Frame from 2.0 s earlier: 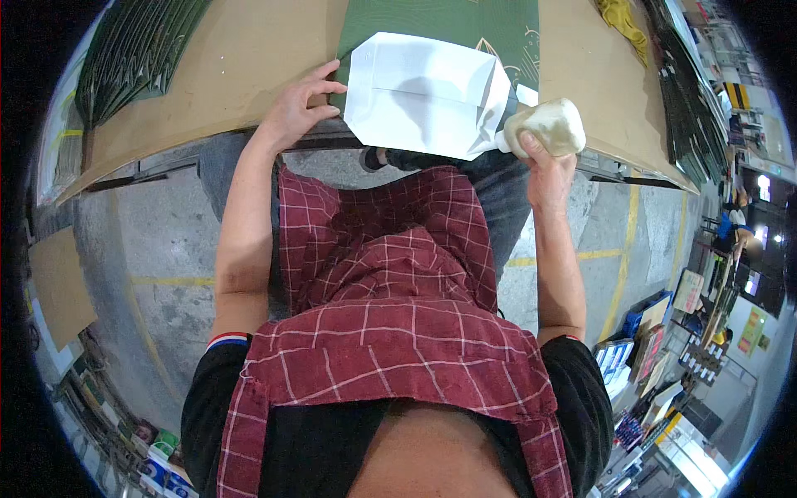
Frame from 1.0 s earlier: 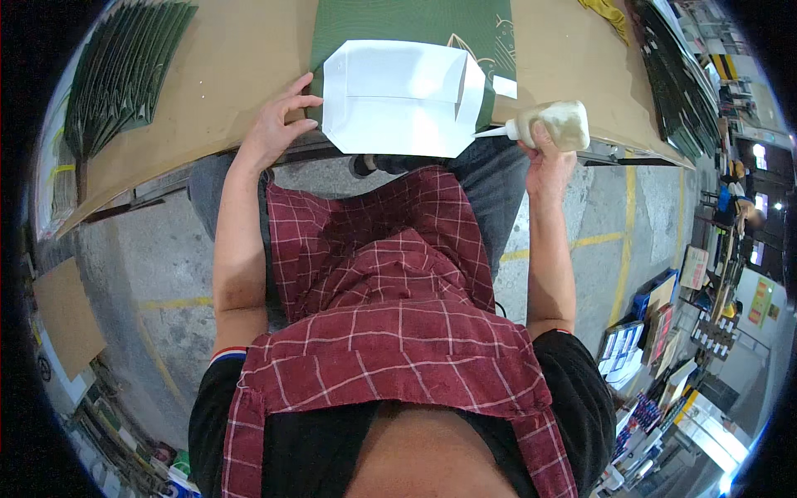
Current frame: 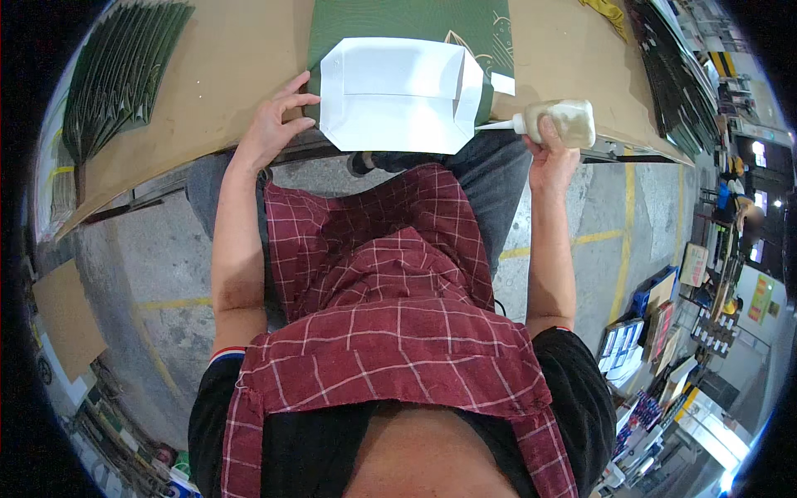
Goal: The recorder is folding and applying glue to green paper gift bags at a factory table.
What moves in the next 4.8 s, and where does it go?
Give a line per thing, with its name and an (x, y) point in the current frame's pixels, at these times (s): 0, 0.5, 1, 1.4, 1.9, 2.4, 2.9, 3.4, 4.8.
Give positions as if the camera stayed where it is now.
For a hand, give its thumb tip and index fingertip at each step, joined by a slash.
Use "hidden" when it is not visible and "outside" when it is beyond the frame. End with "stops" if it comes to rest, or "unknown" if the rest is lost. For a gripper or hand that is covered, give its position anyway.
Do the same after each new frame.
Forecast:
white squeeze glue bottle: (555, 124) (605, 105) stops
green paper gift bag: (402, 60) (400, 59) (397, 52) (402, 53) (399, 55) (398, 49) (401, 49) (409, 33) (168, 80)
left hand: (308, 123)/(318, 99) (309, 133)/(318, 101) (312, 138)/(315, 103) (316, 89)/(325, 64) (312, 165)/(335, 96) (343, 122)/(333, 91) (409, 99)/(419, 68) (330, 32)/(349, 26) (197, 42)/(186, 31)
right hand: (547, 118)/(556, 110) (614, 100)/(609, 99) (482, 95)/(485, 69) (477, 97)/(475, 83) (492, 138)/(467, 99) (467, 131)/(467, 102) (443, 90)/(464, 76) (464, 97)/(498, 82) (225, 87)/(232, 91)

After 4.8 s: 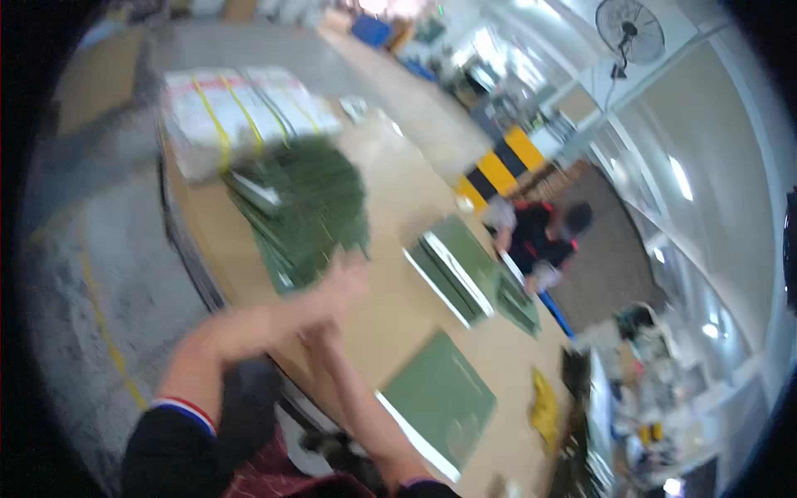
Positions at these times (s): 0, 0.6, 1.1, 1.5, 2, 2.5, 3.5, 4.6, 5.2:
green paper gift bag: (438, 401) (444, 408) (453, 418) (430, 436) (457, 452) (471, 472) (452, 463) (443, 458) (440, 437)
left hand: (363, 288)/(368, 271) (378, 433)/(385, 404) (366, 436)/(373, 407) (363, 440)/(385, 417) (356, 438)/(380, 414) (381, 474)/(410, 457) (353, 426)/(369, 420) (362, 429)/(372, 417) (369, 443)/(397, 421)
right hand: (325, 313)/(320, 314) (450, 352)/(461, 348) (475, 340)/(480, 343) (455, 367)/(457, 370) (476, 360)/(474, 368) (494, 381)/(500, 385) (369, 404)/(383, 403) (396, 390)/(406, 396) (395, 346)/(409, 335)

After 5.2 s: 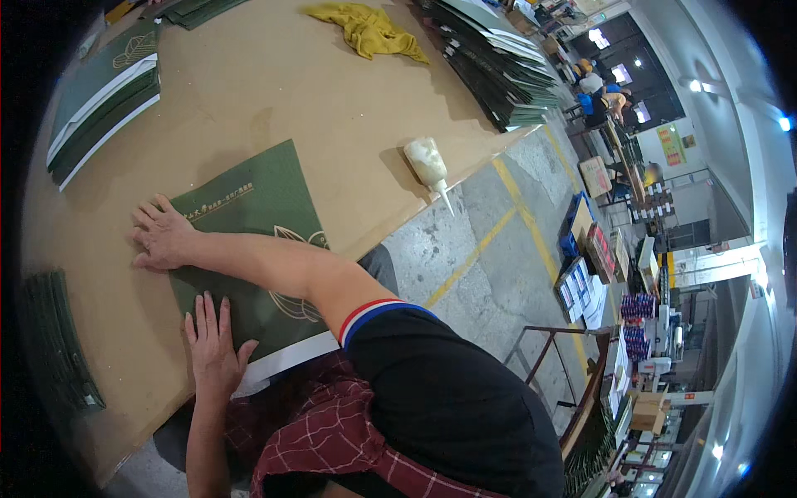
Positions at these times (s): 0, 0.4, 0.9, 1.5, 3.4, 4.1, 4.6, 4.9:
green paper gift bag: (249, 261) (252, 259) (246, 253) (228, 266) (236, 285) (222, 262) (217, 262) (224, 239)
left hand: (248, 343)/(222, 301) (254, 336)/(222, 296) (224, 273)/(200, 243) unknown
right hand: (137, 269)/(131, 235) (145, 231)/(155, 190) (169, 202)/(172, 167) (219, 153)/(236, 152) (335, 280)/(310, 277) (296, 258)/(297, 233) (288, 262)/(285, 238) (295, 245)/(304, 241)

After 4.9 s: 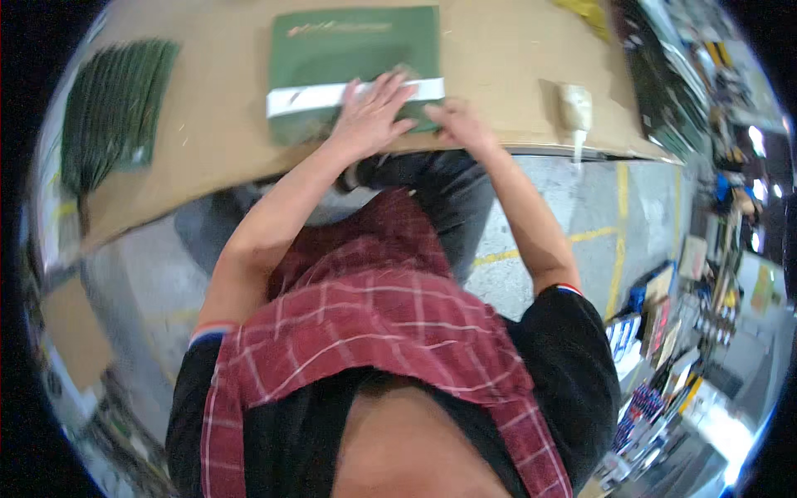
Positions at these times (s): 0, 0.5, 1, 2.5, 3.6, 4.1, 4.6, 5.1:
green paper gift bag: (356, 75) (350, 73) (347, 78) (372, 62) (344, 45) (371, 54) (360, 67) (355, 81)
left hand: (404, 124)/(405, 87) (336, 150)/(353, 121) (313, 153)/(327, 118) (318, 136)/(309, 126) (282, 80)/(293, 68) (322, 86)/(322, 66) (261, 83)/(291, 65) (255, 81)/(288, 58)
right hand: (419, 109)/(428, 114) (375, 92)/(385, 67) (368, 82)/(383, 52) (340, 121)/(328, 105) (335, 99)/(340, 101) (355, 112)/(339, 102) (322, 103)/(323, 104) (339, 132)/(340, 123)

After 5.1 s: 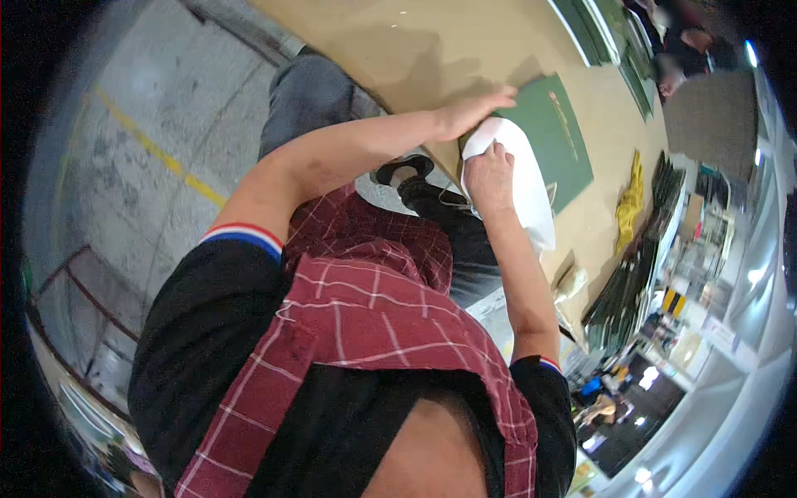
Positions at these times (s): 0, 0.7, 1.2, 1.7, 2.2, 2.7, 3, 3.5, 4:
green paper gift bag: (529, 159) (566, 155) (562, 194) (553, 216) (553, 186) (542, 175) (545, 168) (539, 168) (520, 154)
left hand: (506, 85)/(513, 89) (527, 165)/(558, 138) (521, 239)/(548, 223) (518, 221)/(538, 216) (517, 233)/(529, 204) (514, 244)/(529, 212) (513, 233)/(518, 204) (515, 240)/(514, 213) (499, 230)/(498, 200)
right hand: (473, 162)/(475, 156) (563, 197)/(562, 185) (556, 261)/(565, 245) (565, 266)/(576, 242) (559, 253)/(572, 233) (547, 241)/(557, 218) (540, 227)/(541, 210) (538, 245)/(546, 228) (530, 229)/(529, 204)

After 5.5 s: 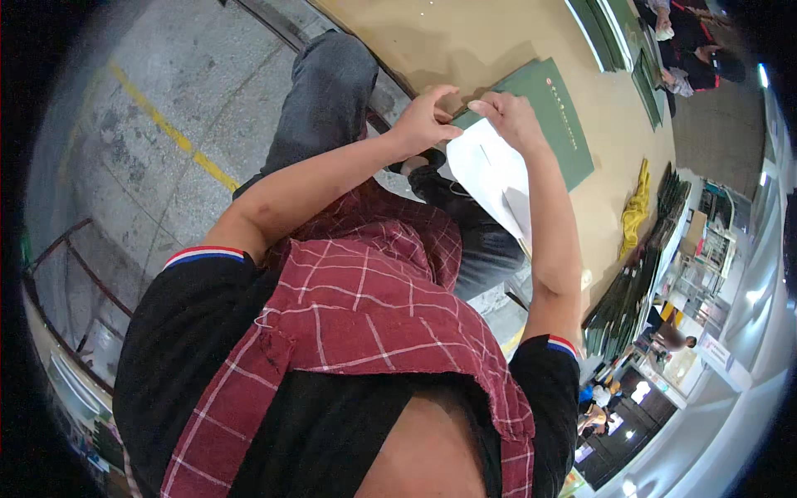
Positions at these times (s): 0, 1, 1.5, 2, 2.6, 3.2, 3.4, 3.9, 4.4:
green paper gift bag: (523, 143) (535, 155) (523, 142) (517, 132) (508, 124) (508, 120) (511, 127) (488, 125) (498, 135)
left hand: (464, 134)/(462, 94) (479, 157)/(502, 133) (459, 141)/(486, 110) (497, 202)/(510, 199) (488, 200)/(492, 194) (501, 201)/(499, 199) (500, 201)/(505, 195) (470, 195)/(479, 192) (446, 153)/(469, 112)
right hand: (471, 103)/(485, 112) (509, 80)/(506, 74) (528, 219)/(535, 208) (502, 202)/(507, 195) (508, 202)/(508, 201) (523, 203)/(533, 197) (525, 203)/(535, 194) (492, 172)/(515, 164) (482, 179)/(514, 169)

